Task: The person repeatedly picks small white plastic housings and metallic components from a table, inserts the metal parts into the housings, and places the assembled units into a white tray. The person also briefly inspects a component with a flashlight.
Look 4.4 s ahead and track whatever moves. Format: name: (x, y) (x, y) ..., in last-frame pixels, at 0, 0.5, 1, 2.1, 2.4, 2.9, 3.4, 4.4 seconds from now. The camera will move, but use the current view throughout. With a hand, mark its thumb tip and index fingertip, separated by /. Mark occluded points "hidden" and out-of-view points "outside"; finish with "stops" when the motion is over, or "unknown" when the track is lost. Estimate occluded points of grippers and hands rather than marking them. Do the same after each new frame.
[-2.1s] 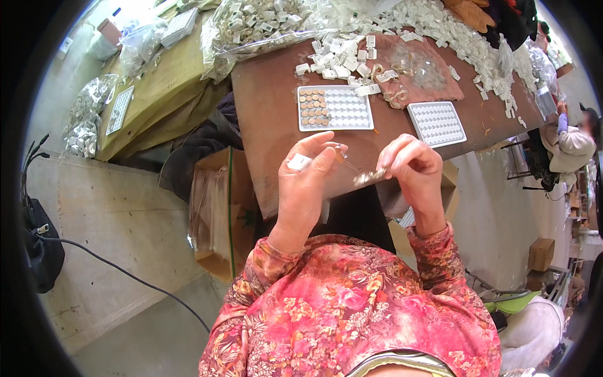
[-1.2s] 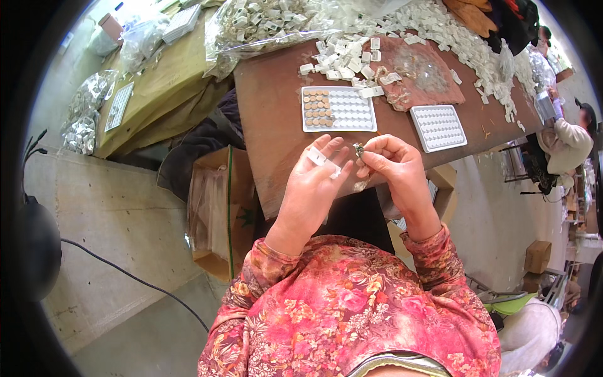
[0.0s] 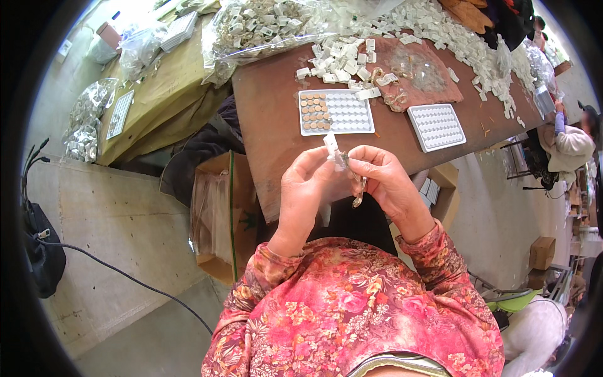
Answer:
white hinged plastic housing: (334, 150) (348, 161) (339, 158) (306, 128) (308, 130) (312, 131) (320, 131) (324, 135)
coiled LED wire with small circuit board: (359, 188) (353, 204) (361, 194) (323, 170) (334, 161) (334, 167) (339, 168) (337, 175)
left hand: (331, 162)/(333, 151) (344, 180)/(339, 169) (342, 173)/(332, 167) (297, 135)/(301, 130) (296, 138)/(301, 132) (299, 140)/(305, 133) (311, 142)/(314, 135) (313, 142)/(319, 134)
right hand: (355, 159)/(350, 162) (355, 178)/(355, 177) (357, 179)/(362, 171) (335, 120)/(338, 115) (339, 114)/(339, 111) (337, 117)/(335, 115) (332, 136)/(332, 129) (329, 140)/(327, 133)

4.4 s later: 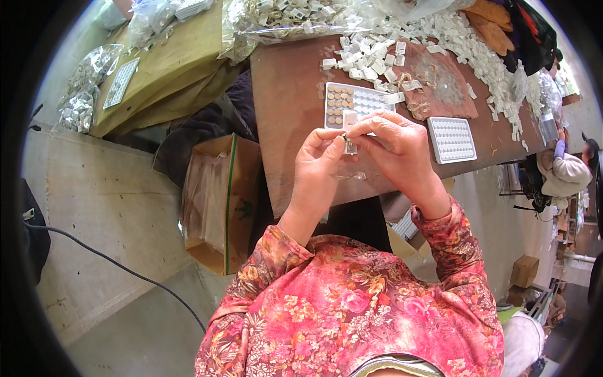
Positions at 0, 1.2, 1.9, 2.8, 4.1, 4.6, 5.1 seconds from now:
white hinged plastic housing: (350, 133) (350, 134) (354, 138) (381, 147) (354, 143) (353, 143) (357, 146)
coiled LED wire with small circuit board: (356, 176) (357, 175) (360, 182) (391, 182) (371, 162) (370, 160) (368, 166)
left hand: (336, 138)/(342, 130) (339, 139)/(342, 134) (337, 142)/(347, 135) (375, 151)/(380, 138) (341, 143)/(344, 135) stops
right hand: (356, 139)/(356, 132) (360, 138)/(359, 130) (365, 130)/(360, 115) (386, 162)/(388, 142) (436, 99)/(437, 93) (441, 93)/(439, 91) (446, 94)/(444, 88)

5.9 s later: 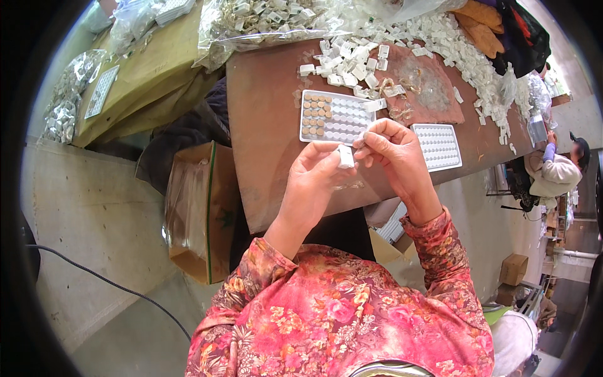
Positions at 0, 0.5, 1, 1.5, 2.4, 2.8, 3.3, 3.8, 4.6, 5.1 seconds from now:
white hinged plastic housing: (346, 157) (346, 158) (347, 160) (348, 162) (347, 161) (349, 161) (304, 47) hidden hidden hidden
small clear plastic tab: (361, 138) (355, 150) (353, 154) (358, 164) hidden hidden hidden hidden hidden hidden
white hinged plastic housing: hidden hidden hidden hidden hidden hidden hidden (323, 75) (305, 191) (304, 172)
coiled LED wire with small circuit board: hidden hidden hidden hidden hidden hidden hidden (383, 80) (377, 176) (343, 192)
left hand: (331, 154)/(337, 145) (331, 153)/(341, 144) (333, 154)/(344, 147) (337, 155)/(346, 148) (336, 156)/(346, 149) (343, 154)/(346, 147) (331, 66)/(318, 57) (325, 79)/(318, 70) (336, 192)/(322, 196) (320, 173)/(329, 168)
right hand: (368, 134)/(363, 135) (359, 152)/(362, 149) (353, 159)/(358, 155) (367, 159)/(369, 157) (360, 160)/(364, 157) (364, 164)/(368, 153) (396, 174)/(398, 168) (376, 83)/(381, 77) (381, 163)/(371, 154) (368, 204)/(362, 201)

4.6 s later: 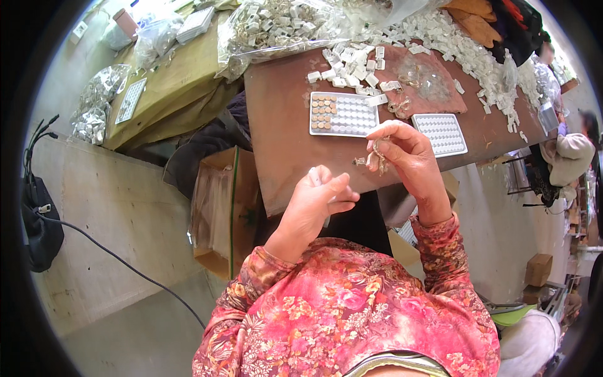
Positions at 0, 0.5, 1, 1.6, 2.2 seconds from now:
white hinged plastic housing: (315, 176) (312, 158) (306, 168) (332, 159) (341, 159)
coiled LED wire with small circuit board: (376, 156) (345, 172) (350, 161) (362, 187) (357, 200)
left hand: (342, 176)/(330, 180) (325, 157)/(335, 154) (337, 163)/(338, 154) (338, 163)/(344, 154) (343, 175)/(336, 163)
right hand: (378, 145)/(368, 138) (368, 180)/(360, 175) (364, 179)/(371, 163) (361, 161)/(358, 161) (352, 172)/(350, 175)

